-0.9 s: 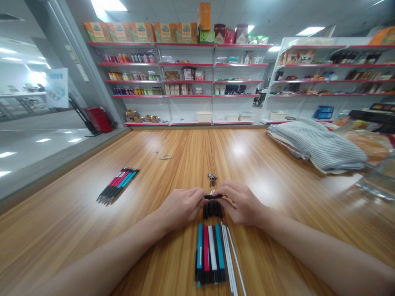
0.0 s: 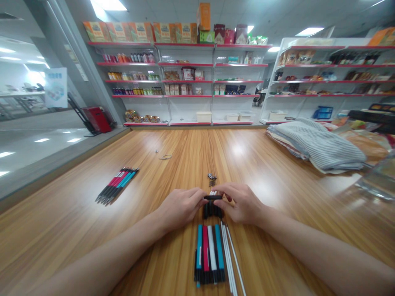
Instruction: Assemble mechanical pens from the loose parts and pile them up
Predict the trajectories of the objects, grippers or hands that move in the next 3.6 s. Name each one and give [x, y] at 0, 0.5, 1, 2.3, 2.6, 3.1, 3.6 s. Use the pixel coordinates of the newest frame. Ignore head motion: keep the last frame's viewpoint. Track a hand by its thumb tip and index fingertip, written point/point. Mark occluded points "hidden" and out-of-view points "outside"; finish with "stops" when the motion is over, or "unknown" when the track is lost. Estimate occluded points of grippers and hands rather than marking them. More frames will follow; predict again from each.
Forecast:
right hand: [219, 202]/[214, 195] [219, 201]/[213, 195] [219, 203]/[214, 195] [217, 203]/[221, 203] [217, 203]/[221, 205] [216, 205]/[217, 200] [215, 206]/[218, 203]

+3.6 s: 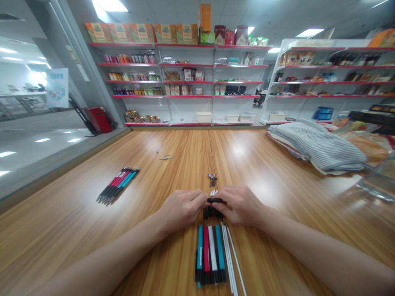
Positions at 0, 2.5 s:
white pen with black grip: [209, 200] [190, 188]
left hand: [206, 205]/[203, 205] [187, 179]/[188, 181]

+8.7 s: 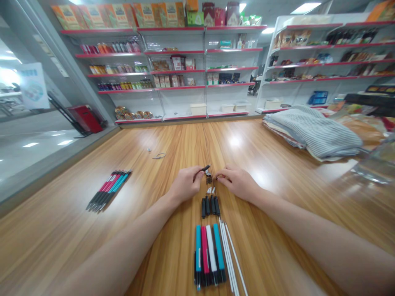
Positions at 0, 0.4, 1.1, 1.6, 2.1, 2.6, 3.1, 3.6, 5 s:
white pen with black grip: [202, 170] [204, 172] [207, 176] [209, 178] [210, 179] [211, 178] [210, 179] [208, 176] [200, 171]
left hand: [204, 174]/[210, 174] [205, 175]/[210, 176] [208, 180]/[214, 176] [208, 181]/[213, 179] [208, 182]/[213, 179] [212, 181]/[213, 181] [213, 181]/[214, 180] [212, 179]/[212, 176] [190, 166]/[186, 155]
right hand: [221, 177]/[216, 177] [220, 179]/[217, 180] [220, 175]/[218, 175] [220, 178]/[220, 182] [220, 178]/[221, 182] [220, 177]/[225, 185] [220, 177]/[227, 186] [221, 175]/[228, 185] [220, 175]/[218, 176]

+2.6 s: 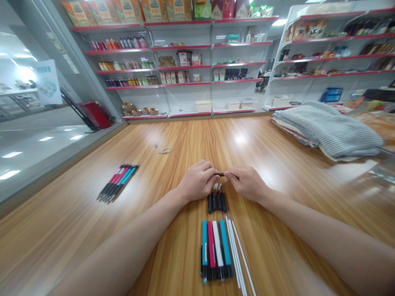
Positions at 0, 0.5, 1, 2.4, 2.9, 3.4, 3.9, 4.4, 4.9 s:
white pen with black grip: [217, 174] [216, 176] [214, 172] [206, 168] [207, 163] [211, 164] [211, 164] [211, 164] [203, 167]
silver pen tip: [225, 174] [224, 176] [225, 173] [225, 170] [224, 170] [229, 171] [227, 169] [227, 170] [218, 180]
left hand: [218, 177]/[218, 177] [219, 178]/[220, 177] [218, 176]/[217, 173] [196, 162]/[192, 151] [200, 157]/[193, 150] [204, 157]/[199, 158] [205, 159]/[201, 157] [205, 161]/[203, 157] [198, 155]/[194, 152]
right hand: [226, 174]/[231, 183] [226, 174]/[233, 183] [227, 172]/[234, 182] [227, 172]/[225, 172] [226, 171]/[230, 179] [224, 174]/[227, 176] [227, 171]/[235, 181] [228, 171]/[240, 183] [227, 174]/[230, 188]

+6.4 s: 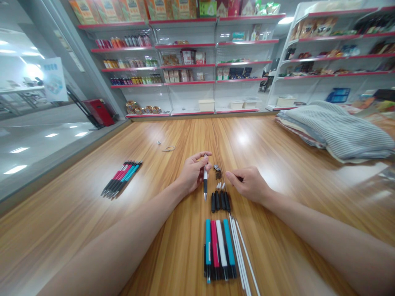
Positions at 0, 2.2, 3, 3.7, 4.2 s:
white pen with black grip: [206, 177] hidden [110, 177] stops

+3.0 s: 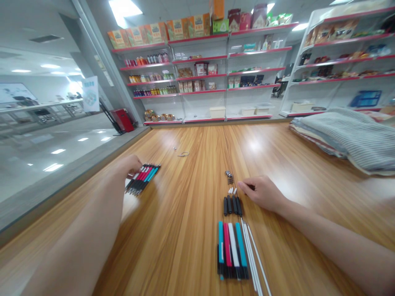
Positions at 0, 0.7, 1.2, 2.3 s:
left hand: [146, 170]/[143, 170] [159, 171]/[148, 168] stops

